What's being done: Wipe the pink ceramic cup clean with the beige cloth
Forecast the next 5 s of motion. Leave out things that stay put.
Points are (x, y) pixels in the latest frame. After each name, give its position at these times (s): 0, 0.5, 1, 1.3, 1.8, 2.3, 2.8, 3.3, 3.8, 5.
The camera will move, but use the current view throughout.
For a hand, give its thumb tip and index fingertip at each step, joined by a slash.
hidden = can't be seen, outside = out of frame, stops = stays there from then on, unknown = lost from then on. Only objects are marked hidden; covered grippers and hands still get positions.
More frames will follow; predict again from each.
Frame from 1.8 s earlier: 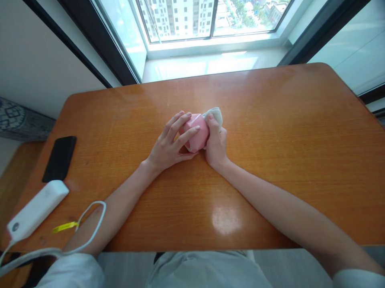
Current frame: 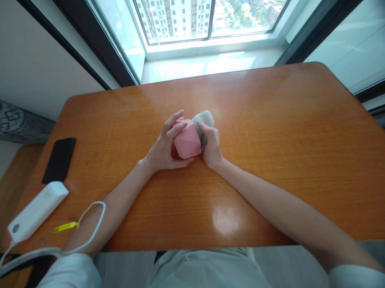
left hand: (194, 163)/(186, 125) (192, 166)/(177, 116) (194, 161)/(182, 118) (196, 159)/(188, 125) (196, 163)/(182, 116) (196, 162)/(185, 117) (191, 155)/(185, 114) (196, 157)/(189, 128) (192, 154)/(196, 136) (196, 159)/(192, 127)
right hand: (198, 121)/(195, 135) (185, 130)/(188, 136) (187, 130)/(190, 134) (191, 128)/(193, 130) (188, 129)/(191, 132) (189, 129)/(194, 137) (189, 128)/(193, 137) (192, 126)/(193, 132) stops

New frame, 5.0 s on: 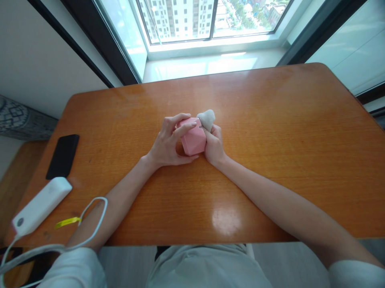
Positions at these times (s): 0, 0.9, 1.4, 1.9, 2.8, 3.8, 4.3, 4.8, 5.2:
left hand: (198, 156)/(195, 124) (198, 156)/(189, 115) (196, 154)/(187, 111) (196, 148)/(187, 111) (188, 150)/(183, 112) (198, 161)/(199, 135) (200, 162)/(192, 122) (200, 152)/(189, 119) (189, 132)/(188, 122)

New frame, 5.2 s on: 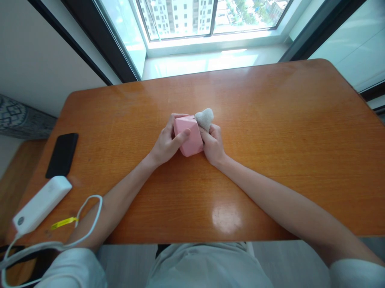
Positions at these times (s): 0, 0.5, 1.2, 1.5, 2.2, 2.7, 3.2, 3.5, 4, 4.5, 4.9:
pink faceted ceramic cup: (189, 135) (187, 140) (192, 133) (193, 133) (197, 131) (198, 130) (197, 131) (197, 131) (195, 131) (195, 132) (192, 133)
beige cloth: (205, 119) (201, 122) (206, 117) (208, 116) (210, 114) (211, 114) (210, 114) (210, 114) (210, 115) (209, 115) (207, 116)
right hand: (191, 123)/(196, 135) (188, 127)/(196, 140) (195, 122)/(196, 130) (197, 120)/(197, 127) (200, 121)/(202, 126) (202, 119)/(203, 124) (201, 120)/(203, 124) (201, 120)/(202, 124) (199, 119)/(201, 126) (198, 119)/(198, 127) (196, 121)/(197, 130)

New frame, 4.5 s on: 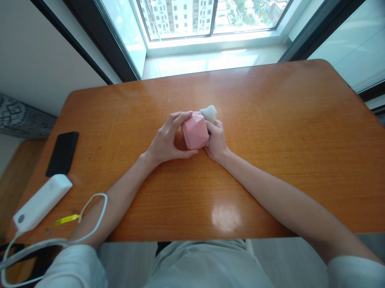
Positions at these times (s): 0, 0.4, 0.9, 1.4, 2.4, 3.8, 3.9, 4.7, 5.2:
left hand: (197, 155)/(192, 114) (195, 149)/(186, 113) (190, 137)/(184, 120) (185, 123)/(178, 130) (195, 160)/(196, 130) (198, 152)/(187, 118) (198, 149)/(186, 119) (181, 122)/(186, 128) (195, 158)/(201, 139)
right hand: (198, 118)/(198, 126) (196, 120)/(197, 129) (193, 121)/(196, 131) (193, 122)/(196, 131) (191, 123)/(194, 133) (192, 124)/(198, 135) (193, 124)/(197, 135) (191, 124)/(195, 134) (192, 123)/(194, 131)

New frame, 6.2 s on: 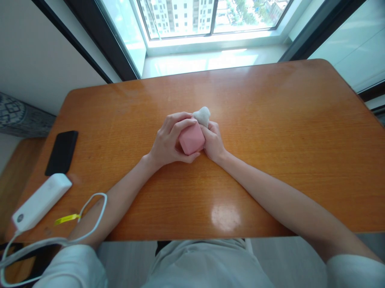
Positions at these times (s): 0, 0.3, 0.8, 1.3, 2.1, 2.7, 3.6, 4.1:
left hand: (201, 157)/(195, 123) (201, 143)/(189, 118) (186, 116)/(186, 125) unknown

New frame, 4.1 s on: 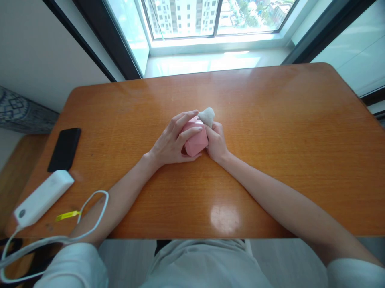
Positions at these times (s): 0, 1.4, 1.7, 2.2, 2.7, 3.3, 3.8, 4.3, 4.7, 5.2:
left hand: (201, 156)/(201, 132) (203, 155)/(202, 131) (205, 154)/(203, 127) (206, 155)/(200, 121) (203, 144)/(192, 117) (185, 115)/(190, 130) (197, 158)/(198, 126) (203, 155)/(201, 127) (202, 148)/(197, 120) (191, 127)/(189, 119)

